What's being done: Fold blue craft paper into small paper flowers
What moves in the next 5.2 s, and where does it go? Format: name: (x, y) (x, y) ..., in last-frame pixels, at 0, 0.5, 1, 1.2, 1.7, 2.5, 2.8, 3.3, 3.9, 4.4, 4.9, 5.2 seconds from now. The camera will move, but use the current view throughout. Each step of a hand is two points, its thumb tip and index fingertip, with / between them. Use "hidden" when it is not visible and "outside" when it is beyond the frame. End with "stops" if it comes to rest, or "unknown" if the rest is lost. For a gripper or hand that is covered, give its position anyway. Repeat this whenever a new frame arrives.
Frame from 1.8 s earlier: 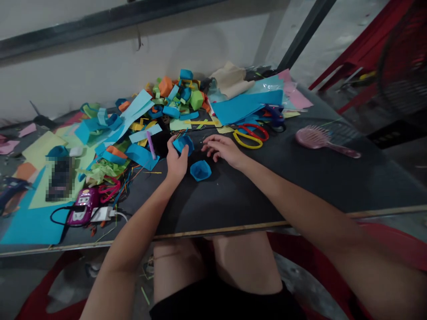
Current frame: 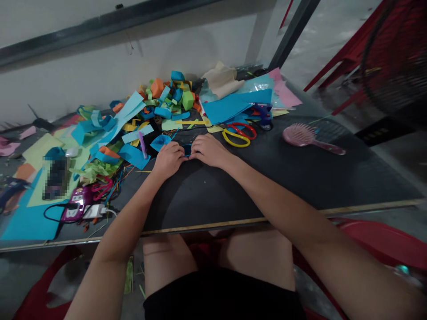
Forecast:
left hand: (188, 157)/(186, 161) (189, 159)/(187, 164) (188, 158)/(188, 161) (188, 158)/(187, 161) (189, 159)/(187, 160) (188, 160)/(187, 160) (188, 160)/(188, 156) (185, 160)/(185, 154) (183, 158)/(182, 142) (181, 155)/(176, 139) (183, 154)/(176, 137) (190, 165)/(185, 143)
right hand: (188, 156)/(192, 159) (188, 157)/(191, 161) (191, 155)/(191, 159) (191, 154)/(190, 159) (193, 154)/(194, 159) (192, 157)/(190, 158) (192, 157)/(186, 145) (187, 160)/(188, 156) (187, 157)/(182, 145) (186, 159)/(182, 136) stops

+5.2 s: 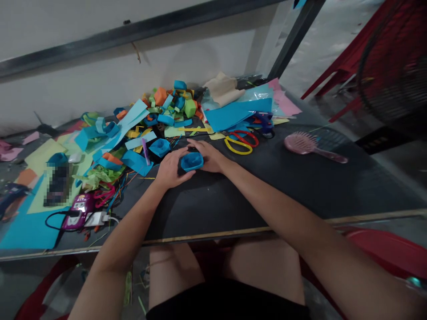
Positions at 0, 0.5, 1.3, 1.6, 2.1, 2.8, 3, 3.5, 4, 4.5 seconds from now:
small folded blue paper cup: (191, 161) (191, 161) (192, 156) (199, 142) stops
blue paper strip: (137, 162) (137, 162) (135, 151) (138, 131) (198, 170) (203, 164) (203, 163) (202, 163) (206, 163) (198, 166)
left hand: (194, 172)/(188, 150) (153, 147)/(155, 141) (131, 149)/(131, 148) (133, 133)/(131, 131) (198, 163)/(199, 152) (193, 168)/(193, 170) (194, 165)/(190, 167) (190, 162)/(188, 163) (194, 166)/(200, 161) (222, 190)/(204, 165)
right hand: (192, 165)/(185, 140) (205, 136)/(202, 131) (190, 163)/(186, 160) (197, 149)/(194, 134) (211, 173)/(205, 175) (210, 163)/(214, 165) (210, 162)/(216, 164) (211, 159)/(216, 161) (212, 160)/(217, 159) (206, 164)/(201, 163)

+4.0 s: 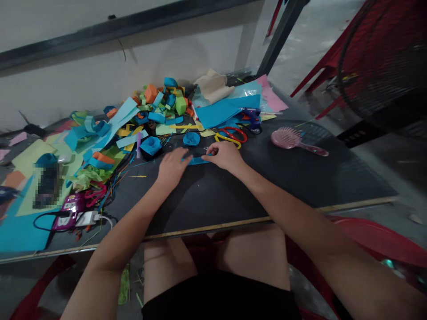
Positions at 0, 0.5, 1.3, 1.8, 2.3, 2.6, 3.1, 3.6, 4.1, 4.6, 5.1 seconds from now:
blue paper strip: (196, 161) (188, 164) (191, 159) (194, 152) (192, 153) (195, 154) stops
left hand: (185, 164)/(191, 159) (212, 187)/(195, 163) (203, 184)/(178, 164) (189, 165)/(183, 159) (182, 159)/(179, 152) (181, 160)/(181, 156) (184, 163)/(185, 163) (182, 160)/(183, 162) (181, 159)/(181, 153) (180, 157)/(183, 149) (188, 170)/(191, 152)
right hand: (203, 157)/(207, 156) (196, 162)/(191, 161) (202, 174)/(202, 158) (208, 152)/(208, 151) (203, 157)/(201, 144) (204, 156)/(199, 146) (207, 161)/(203, 159) (209, 158)/(208, 160) (207, 153)/(212, 155) (208, 153)/(212, 148) (208, 152)/(206, 148)

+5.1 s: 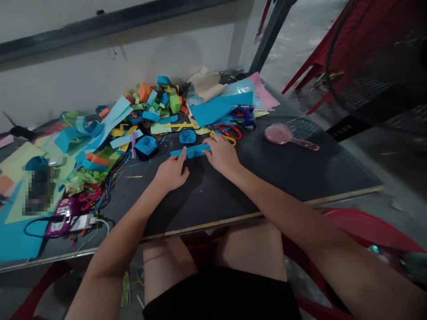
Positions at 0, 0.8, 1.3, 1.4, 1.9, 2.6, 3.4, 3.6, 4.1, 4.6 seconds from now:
blue paper strip: (191, 151) (186, 150) (183, 150) (183, 150) (189, 162) (190, 175) (190, 160) stops
left hand: (184, 169)/(186, 151) (184, 170)/(182, 147) (181, 170)/(175, 161) (180, 169)/(174, 163) (178, 164)/(174, 166) (190, 174)/(190, 163) (182, 164)/(183, 164) (181, 163)/(182, 161) (177, 164)/(175, 165) (176, 165)/(178, 165)
right hand: (204, 150)/(201, 146) (193, 161)/(193, 153) (204, 154)/(206, 147) (205, 154)/(207, 147) (199, 163)/(186, 159) (202, 168)/(189, 162) (198, 159)/(200, 160) (199, 160)/(203, 160) (198, 156)/(203, 159) (201, 152)/(204, 155)

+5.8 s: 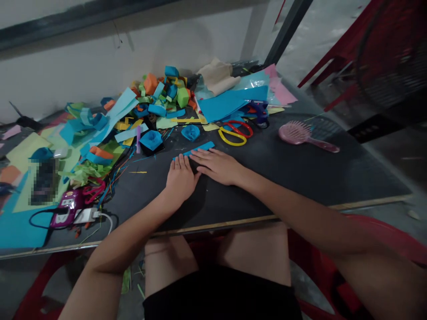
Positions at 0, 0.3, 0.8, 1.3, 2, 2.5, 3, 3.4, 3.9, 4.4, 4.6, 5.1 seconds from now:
blue paper strip: (194, 150) (194, 153) (192, 154) (193, 152) (194, 154) (194, 156) (193, 156) (195, 154) (196, 156) (195, 151) (195, 148) (200, 137)
left hand: (196, 172)/(187, 158) (197, 172)/(185, 158) (184, 161)/(181, 165) (182, 154)/(178, 156) (182, 157)/(185, 155) (188, 161)/(186, 159) (187, 156)/(186, 155) (187, 156)/(189, 156) (190, 156)/(189, 157) (181, 153)/(182, 152) (180, 152)/(181, 149) (171, 151)/(174, 149)
right hand: (197, 169)/(188, 158) (207, 159)/(201, 150) (204, 154)/(200, 153) (203, 149)/(207, 151) (204, 150)/(199, 151) (202, 155)/(197, 153) (197, 156)/(195, 155) (199, 152)/(198, 155) (197, 154)/(196, 156) (208, 149)/(203, 151) (210, 144)/(204, 146) (221, 135)/(216, 134)

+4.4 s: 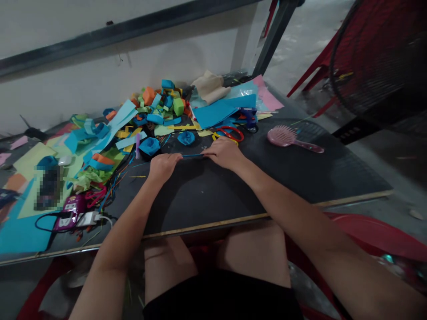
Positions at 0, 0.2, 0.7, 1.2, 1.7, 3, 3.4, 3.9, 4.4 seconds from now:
blue paper strip: (192, 156) (191, 153) (196, 142) (176, 151) (175, 151) (180, 154) (178, 154) (181, 156) (177, 150)
left hand: (179, 157)/(180, 157) (178, 157)/(179, 154) (169, 156)/(173, 154) (196, 159)/(196, 158) (189, 154)/(189, 160) (170, 145)/(169, 149) (180, 150)/(178, 157) (181, 152)/(180, 158) (185, 155)/(182, 162)
right hand: (204, 154)/(199, 155) (206, 149)/(200, 151) (215, 140)/(211, 140) (189, 164)/(190, 167) (189, 168)/(189, 171) (192, 163)/(194, 166) (194, 154)/(192, 160) (181, 160)/(178, 145) (183, 159)/(182, 161)

